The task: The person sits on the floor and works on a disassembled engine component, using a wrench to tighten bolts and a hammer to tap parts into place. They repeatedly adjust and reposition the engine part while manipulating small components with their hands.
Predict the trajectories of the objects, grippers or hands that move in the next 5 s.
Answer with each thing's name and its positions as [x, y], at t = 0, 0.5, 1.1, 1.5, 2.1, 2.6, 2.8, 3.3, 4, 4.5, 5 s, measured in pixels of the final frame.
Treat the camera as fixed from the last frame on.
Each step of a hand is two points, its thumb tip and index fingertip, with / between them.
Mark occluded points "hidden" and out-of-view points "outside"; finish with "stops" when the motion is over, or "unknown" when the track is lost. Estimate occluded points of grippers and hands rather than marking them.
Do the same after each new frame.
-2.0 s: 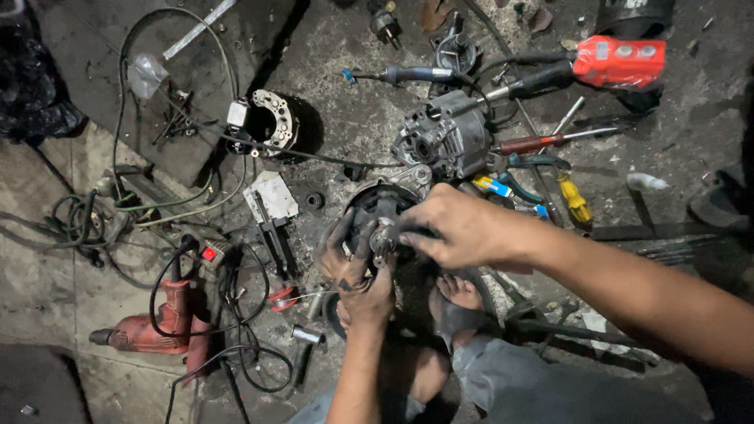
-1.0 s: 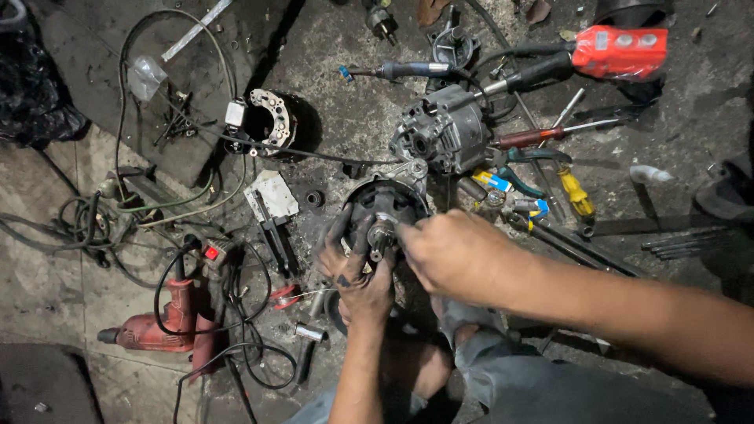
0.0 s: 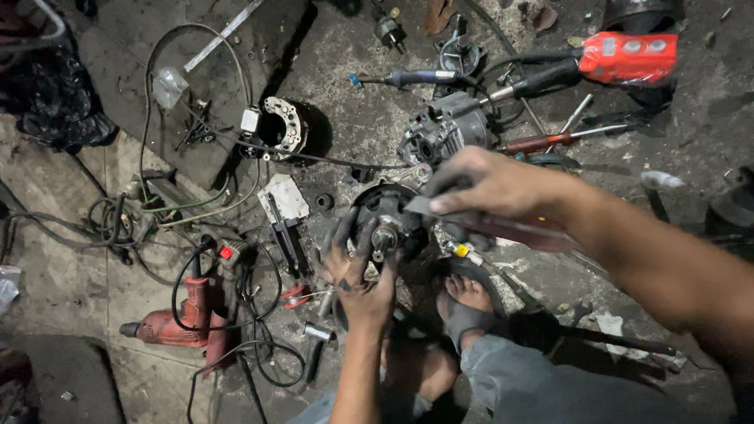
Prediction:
round alternator housing with rotor: [386, 224] [392, 228] [394, 224] [388, 223] [388, 223] [388, 223] [393, 220] [394, 211] [392, 218] [390, 215] [388, 203]
red-handled screwdriver: [558, 139] [558, 139] [558, 139] [558, 139] [665, 145] [507, 283] [473, 278] [510, 224] [472, 234] [470, 229] [467, 216]
red utility knife: [495, 225] [584, 277] [594, 296] [595, 294] stops
left hand: [399, 256]/[376, 222] [383, 266]/[372, 220] [334, 255]/[359, 222] [311, 271]/[301, 229] [332, 331]/[328, 308] [391, 270]/[350, 227] [396, 247]/[360, 194] [430, 230]/[356, 198] [380, 260]/[374, 187] [379, 267]/[370, 187] [388, 246]/[367, 167]
right hand: [434, 212]/[430, 209] [543, 273]/[541, 260] [545, 289]/[546, 279] [562, 258]/[566, 230] [682, 108]/[711, 98] [530, 279]/[506, 238] [501, 283]/[488, 259] [549, 227]/[534, 185] [495, 249]/[467, 224] [500, 239]/[466, 215] [486, 205]/[460, 186]

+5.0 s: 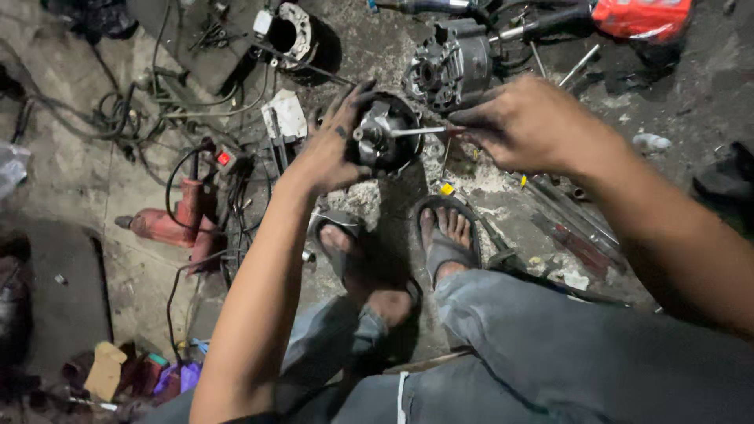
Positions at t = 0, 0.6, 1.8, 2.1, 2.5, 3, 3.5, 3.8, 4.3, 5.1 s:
red-handled screwdriver: [451, 130] [448, 106] [459, 140] [458, 148] [445, 142] [459, 138] [456, 143] [453, 136] [443, 121] [446, 122]
black-handled claw hammer: [571, 293] [571, 293] [571, 293] [571, 293] [543, 288] [619, 208] [623, 188] [709, 157] [648, 130] [628, 125]
left hand: [378, 177]/[370, 93] [355, 113]/[383, 67] [529, 151]/[512, 138] [525, 158]/[508, 145] [512, 151]/[493, 143] [524, 143]/[511, 144] [512, 144]/[504, 144] [509, 130]/[507, 129] [500, 94]/[499, 94] [510, 98]/[501, 96]
right hand: [476, 141]/[455, 120] [462, 120]/[453, 106] [637, 174]/[637, 164] [573, 272]/[595, 251] [539, 301]/[547, 272] [602, 208]/[591, 218] [608, 199]/[608, 195] [677, 195]/[667, 193] [622, 183]/[617, 183] [602, 178]/[599, 184]

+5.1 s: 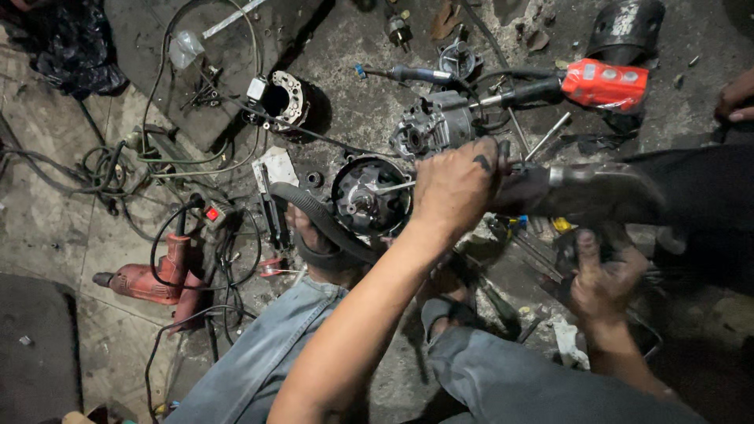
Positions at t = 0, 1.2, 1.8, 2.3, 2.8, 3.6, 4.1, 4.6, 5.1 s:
black-handled claw hammer: [607, 212] [671, 195] [586, 159] [595, 161] [593, 168] [617, 187] [585, 183] [602, 174] [634, 182]
left hand: [494, 162]/[485, 160] [491, 148]/[481, 150] [489, 146]/[477, 150] [487, 162]/[477, 153] [477, 159]/[474, 157] [478, 184]/[473, 159] [475, 173]/[476, 164] [475, 170]/[475, 164] [475, 183]/[473, 178]
right hand: [582, 231]/[579, 236] [636, 193]/[635, 180] [573, 186]/[574, 190] [575, 192]/[576, 189] [568, 194]/[575, 198] [581, 191]/[585, 205] [567, 205]/[566, 216] [592, 206]/[597, 204] [602, 208]/[601, 210]

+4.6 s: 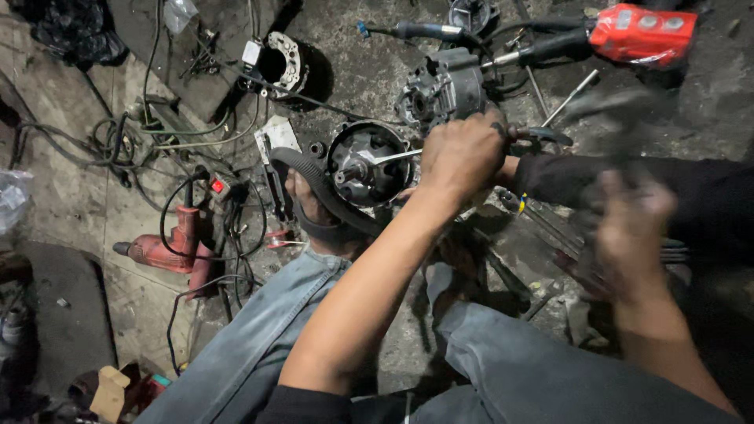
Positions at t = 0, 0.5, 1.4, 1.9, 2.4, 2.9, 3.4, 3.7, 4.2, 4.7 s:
black-handled claw hammer: [622, 141] [656, 151] [624, 178] [639, 167] [661, 237] [593, 182] [650, 156] [580, 179] [568, 174] [572, 175]
left hand: [488, 138]/[488, 130] [487, 152]/[486, 146] [499, 156]/[498, 152] [502, 140]/[501, 135] [501, 149]/[501, 143] [498, 147]/[495, 139] [496, 144]/[496, 138] [494, 143]/[497, 130] [490, 147]/[490, 136] [490, 146]/[490, 139]
right hand: [614, 177]/[622, 174] [625, 178]/[625, 181] [611, 208]/[603, 205] [624, 200]/[616, 212] [657, 220]/[653, 207] [592, 230]/[609, 204] [637, 198]/[640, 201] [561, 213]/[582, 199] [575, 218]/[580, 195] [584, 201]/[575, 207]

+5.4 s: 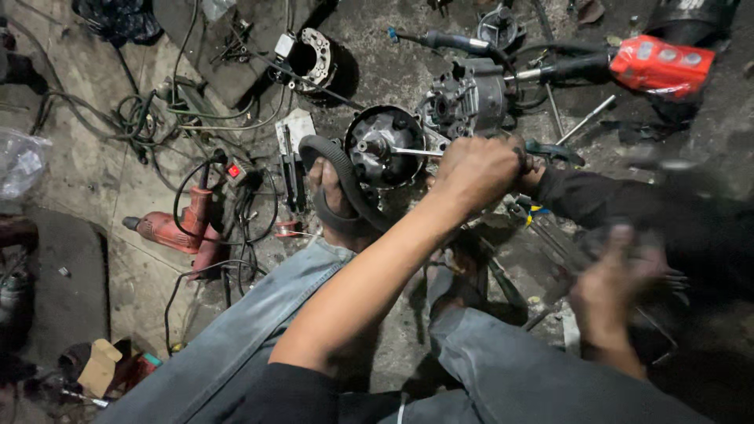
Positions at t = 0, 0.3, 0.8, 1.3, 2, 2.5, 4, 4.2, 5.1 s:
round alternator housing with rotor: [385, 147] [385, 147] [378, 151] [395, 144] [400, 141] [401, 144] [381, 148] stops
red-handled screwdriver: [455, 155] [459, 156] [472, 155] [486, 154] [476, 157] [476, 173] [578, 271] [573, 276] [538, 285]
black-handled claw hammer: [642, 212] [581, 230] [541, 287] stops
left hand: [508, 164]/[503, 159] [516, 165]/[508, 156] [391, 187]/[367, 130] [405, 188]/[382, 118] [396, 168]/[377, 92] [397, 181]/[381, 109] [357, 200]/[324, 157] [325, 232]/[313, 202] [381, 287]/[373, 270]
right hand: [615, 234]/[621, 236] [568, 251]/[577, 258] [549, 231]/[569, 192] [497, 170]/[516, 156] [485, 173]/[503, 155] [487, 190]/[496, 168] [607, 296]/[620, 283] [577, 297]/[598, 283] [504, 310]/[521, 289]

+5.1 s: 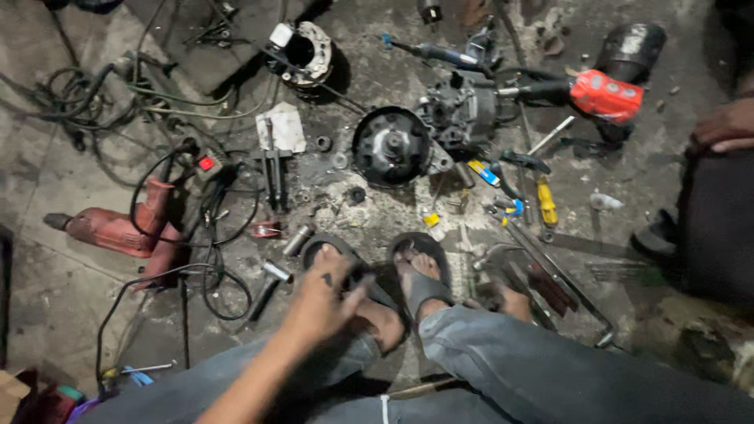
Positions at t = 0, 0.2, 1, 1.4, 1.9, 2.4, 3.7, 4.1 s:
red-handled screwdriver: [501, 283] [485, 270] [481, 167] [480, 159] [481, 158] [479, 154] [484, 158] [483, 159]
green-handled screwdriver: [468, 271] [463, 282] [313, 185] [320, 175] [316, 169] [315, 164] [320, 159] [325, 162]
left hand: [367, 288]/[358, 270] [444, 283]/[423, 252] [307, 203]/[295, 185] [291, 201]/[306, 168] [293, 179]/[309, 149] [285, 188]/[303, 150] [298, 174]/[298, 160] [296, 176]/[306, 156]
right hand: [470, 308]/[483, 288] [466, 295]/[473, 264] [499, 190]/[475, 162] [495, 179]/[471, 153] [503, 177]/[472, 152] [499, 171]/[467, 147] [479, 171]/[498, 157] [478, 168]/[497, 158]

